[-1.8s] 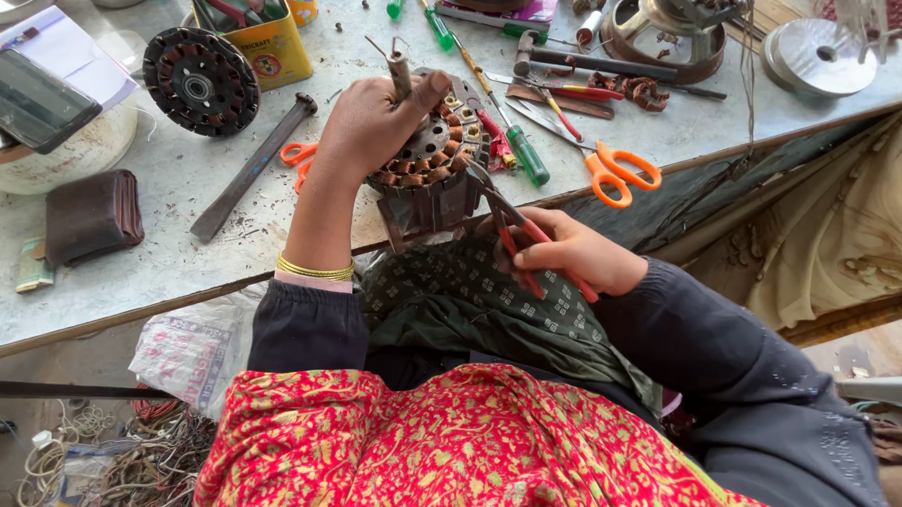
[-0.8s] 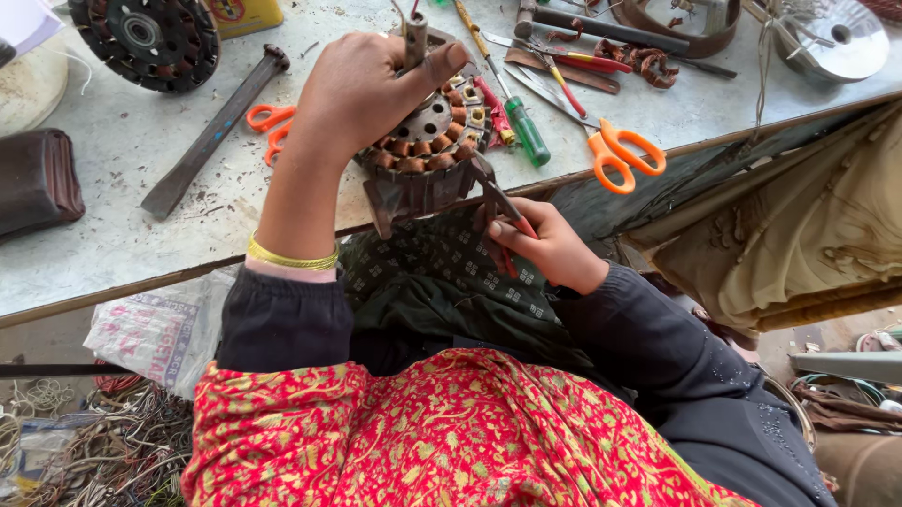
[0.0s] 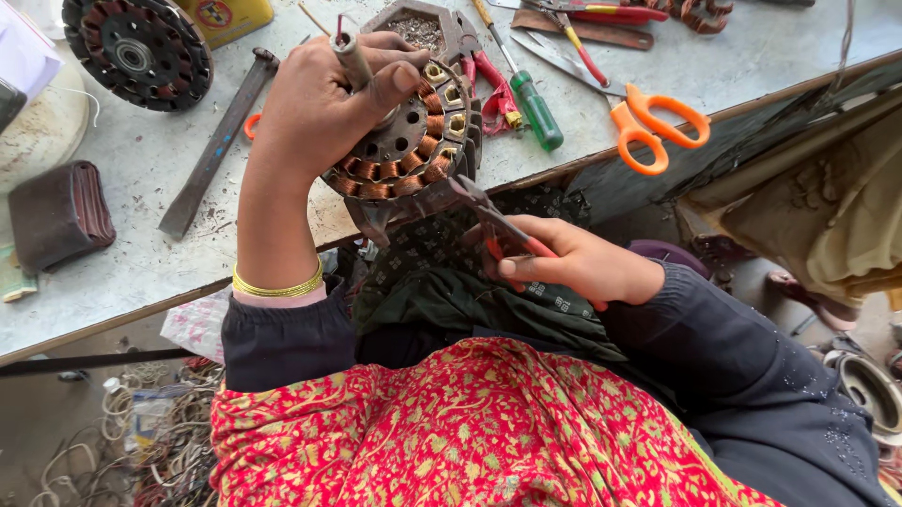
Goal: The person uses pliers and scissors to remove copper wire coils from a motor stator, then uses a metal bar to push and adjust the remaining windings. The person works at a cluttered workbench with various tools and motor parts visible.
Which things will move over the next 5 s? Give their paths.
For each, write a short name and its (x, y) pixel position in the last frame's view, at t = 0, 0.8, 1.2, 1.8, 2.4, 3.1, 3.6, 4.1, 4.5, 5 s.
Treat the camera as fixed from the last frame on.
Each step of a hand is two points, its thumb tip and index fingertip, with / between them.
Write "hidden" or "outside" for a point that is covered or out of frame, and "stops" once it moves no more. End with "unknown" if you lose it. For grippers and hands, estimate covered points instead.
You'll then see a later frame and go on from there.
red-handled cutting pliers: (507, 237) (500, 237) (484, 242) (487, 240) (474, 244) (515, 288) (551, 311) (529, 341) (543, 340) (533, 296)
left hand: (412, 80)/(416, 54) (417, 86)/(424, 50) (430, 93)/(430, 52) (426, 86)/(428, 54) (418, 88)/(422, 53) (407, 107)/(409, 56) (402, 283)/(395, 248) (509, 335)/(511, 293) (516, 338)/(515, 322) (492, 300)/(495, 281)
right hand: (502, 271)/(473, 242) (487, 264)/(475, 222) (478, 272)/(470, 264) (479, 275)/(477, 269) (469, 275)/(459, 269) (521, 335)/(462, 274) (545, 326)/(544, 248) (537, 360)/(525, 281) (570, 403)/(486, 329) (596, 382)/(493, 319)

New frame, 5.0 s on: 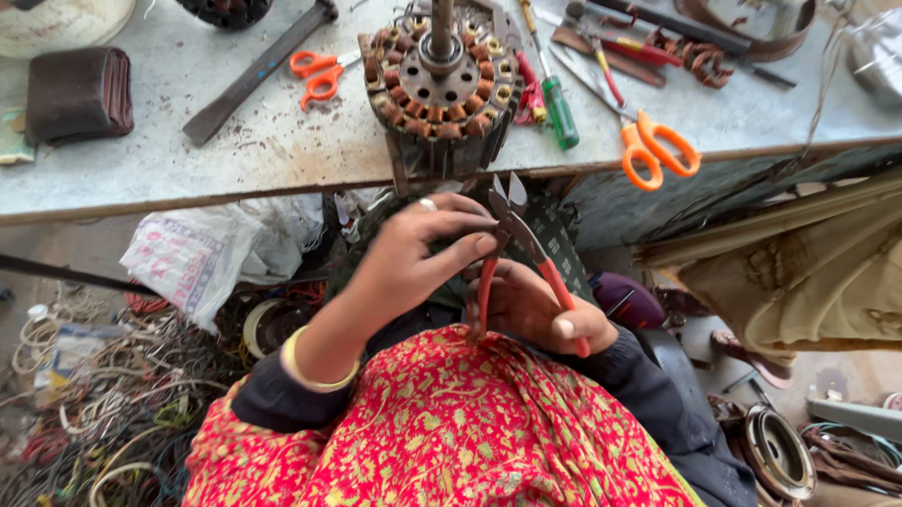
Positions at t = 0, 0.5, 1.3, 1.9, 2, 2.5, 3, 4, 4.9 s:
red-handled cutting pliers: (520, 251) (517, 207) (537, 200) (540, 209) (541, 208) (532, 201) (534, 194) (499, 190) (552, 184)
left hand: (484, 244)/(488, 231) (450, 41)/outside (486, 13)/(444, 51) (487, 5)/(453, 41) (483, 3)/(447, 41) (484, 4)/(444, 46) (488, 5)/(443, 46) outside/(453, 29) (479, 14)/(471, 20)
right hand: (563, 331)/(475, 273) (538, 272)/(499, 213) (564, 254)/(524, 209) (565, 249)/(520, 217) (570, 258)/(522, 216) (561, 255)/(519, 210) (561, 249)/(525, 203) (508, 254)/(485, 189) (576, 218)/(540, 196)

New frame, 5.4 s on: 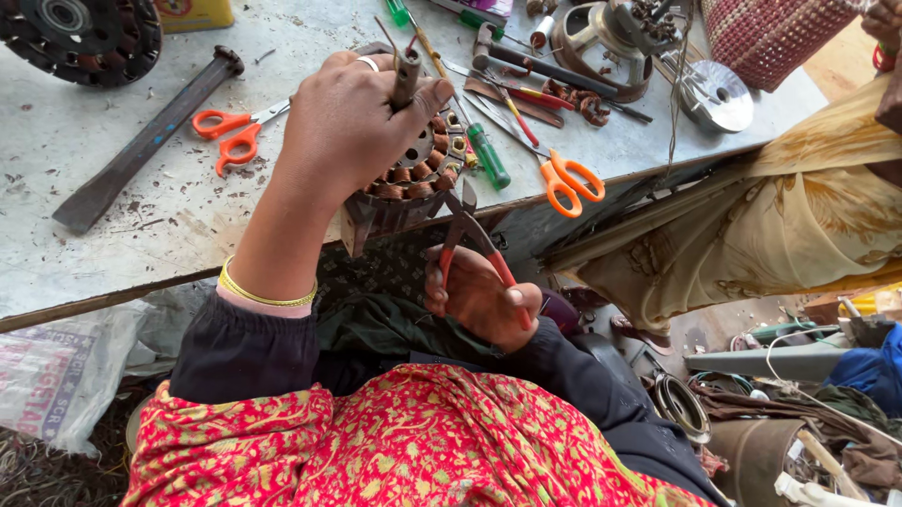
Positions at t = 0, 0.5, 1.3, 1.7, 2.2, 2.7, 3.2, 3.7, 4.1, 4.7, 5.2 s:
red-handled cutting pliers: (474, 242) (513, 232) (481, 249) (500, 247) (495, 244) (464, 252) (499, 253) (483, 260) (494, 265) (495, 267) (483, 274)
copper-wound motor stator with shaft: (403, 146) (397, 148) (393, 160) (393, 153) (394, 156) (405, 154) (421, 141) (419, 127) stops
left hand: (448, 89)/(411, 108) (438, 88)/(406, 111) (426, 99)/(401, 119) (416, 96)/(412, 94) (413, 99)/(410, 95) (438, 103)/(414, 111) (456, 84)/(420, 73) (460, 266)/(470, 257) (470, 231)/(490, 234) (477, 234)/(495, 242) (498, 242)/(512, 271)
right hand: (514, 298)/(430, 252) (556, 248)/(498, 246) (504, 295)/(449, 248) (515, 275)/(468, 263) (503, 280)/(492, 272) (468, 295)/(444, 274) (497, 260)/(473, 266) (476, 275)/(457, 258) (530, 273)/(458, 273) (520, 301)/(468, 304) (485, 301)/(453, 301)

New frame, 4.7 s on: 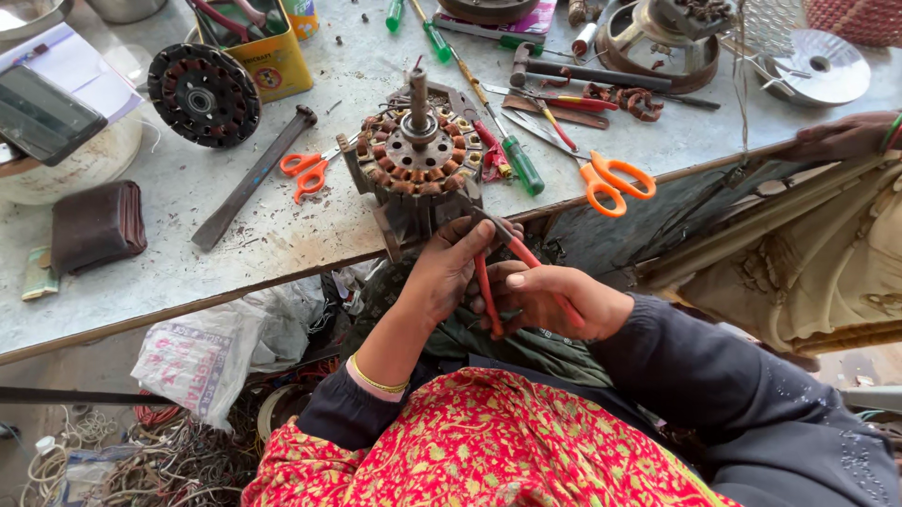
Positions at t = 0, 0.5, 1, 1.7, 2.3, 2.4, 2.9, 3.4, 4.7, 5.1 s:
red-handled cutting pliers: (502, 251) (494, 257) (486, 247) (489, 227) (490, 272) (499, 267) (513, 254) (580, 209) (516, 120) (516, 120)
large orange-handled scissors: (588, 163) (588, 163) (588, 163) (588, 163) (588, 163) (588, 163) (588, 163) (588, 163) (612, 163) (634, 188)
left hand: (484, 222)/(507, 230) (500, 227)/(525, 256) (507, 235)/(506, 267) (510, 228)/(523, 251) (473, 244)/(485, 240) (478, 240)/(480, 232) (443, 183)/(440, 156) (443, 186)/(440, 169) (445, 132)/(401, 67) (458, 123)/(443, 111)
right hand: (518, 278)/(478, 285) (494, 282)/(471, 285) (494, 284)/(488, 293) (515, 300)/(478, 288) (496, 344)/(449, 287) (503, 344)/(451, 288) (527, 317)/(484, 255) (574, 280)/(540, 215) (613, 217)/(636, 167) (644, 221)/(663, 204)

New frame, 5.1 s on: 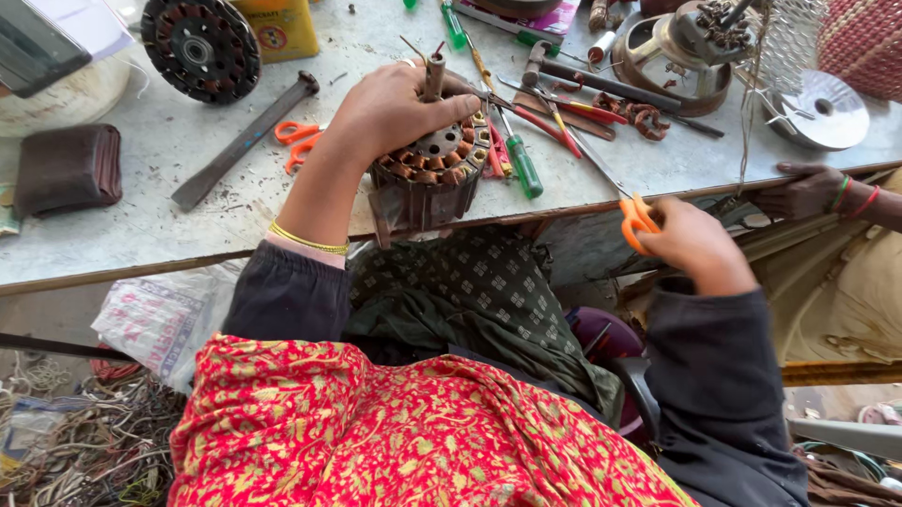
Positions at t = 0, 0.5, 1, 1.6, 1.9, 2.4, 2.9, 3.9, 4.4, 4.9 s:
large orange-handled scissors: (629, 201) (671, 267) (533, 301) (520, 294) (519, 285) (526, 279) (540, 276) (541, 290) (526, 289) (575, 277)
copper-wound motor stator with shaft: (430, 137) (426, 139) (432, 138) (431, 137) (432, 139) (431, 133) (440, 129) (442, 129) (443, 135) (449, 119)
left hand: (475, 111)/(458, 96) (464, 104)/(445, 102) (462, 100)/(445, 99) (470, 99)/(444, 106) (480, 98)/(440, 117) (471, 78)/(435, 109) (466, 73)/(431, 109) (471, 75)/(434, 105) (476, 81)/(428, 110) (475, 64)/(440, 104)
right hand: (636, 234)/(655, 220) (691, 304)/(642, 300) (580, 341)/(535, 337) (567, 343)/(520, 328) (504, 347)/(536, 307) (502, 335)/(547, 304) (527, 344)/(544, 294) (557, 337)/(548, 334) (534, 331)/(532, 329) (587, 306)/(595, 329)

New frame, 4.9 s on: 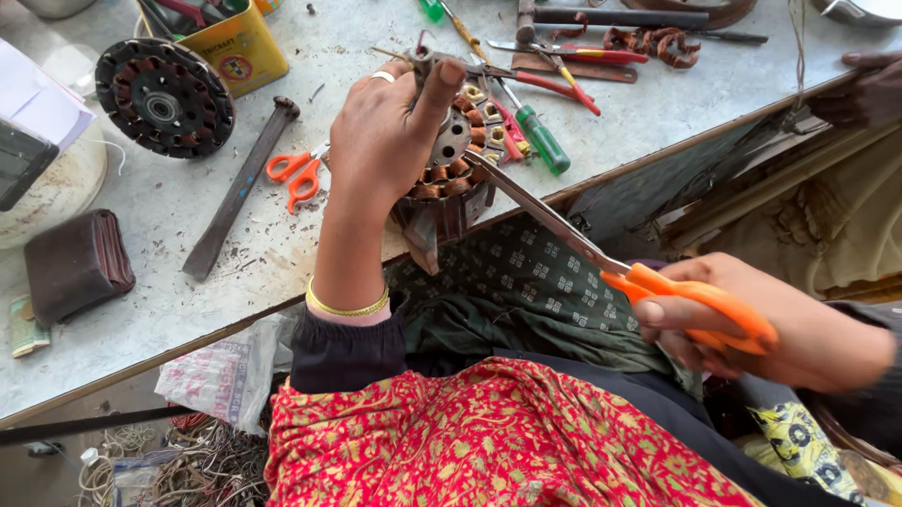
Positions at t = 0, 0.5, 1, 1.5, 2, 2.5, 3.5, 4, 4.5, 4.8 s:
large orange-handled scissors: (617, 272) (563, 289) (487, 264) (558, 297) (581, 303) (569, 299) (496, 283) (534, 319) (634, 294) (598, 260)
copper-wound motor stator with shaft: (440, 138) (439, 144) (432, 154) (442, 151) (428, 156) (419, 157) (418, 149) (427, 167) (427, 159) (418, 155)
left hand: (454, 72)/(428, 117) (461, 83)/(431, 119) (457, 88)/(429, 107) (460, 92)/(419, 119) (445, 96)/(411, 122) (429, 99)/(412, 101) (433, 86)/(412, 98) (452, 104)/(404, 131) (439, 161)/(355, 48) (454, 194)/(392, 93)
right hand: (639, 310)/(652, 329) (576, 340)/(577, 338) (479, 312)/(486, 297) (615, 358)/(557, 333) (663, 333)/(603, 338) (617, 332)/(586, 346) (496, 330)/(494, 313) (582, 385)/(531, 351) (652, 369)/(656, 331) (605, 321)/(609, 292)

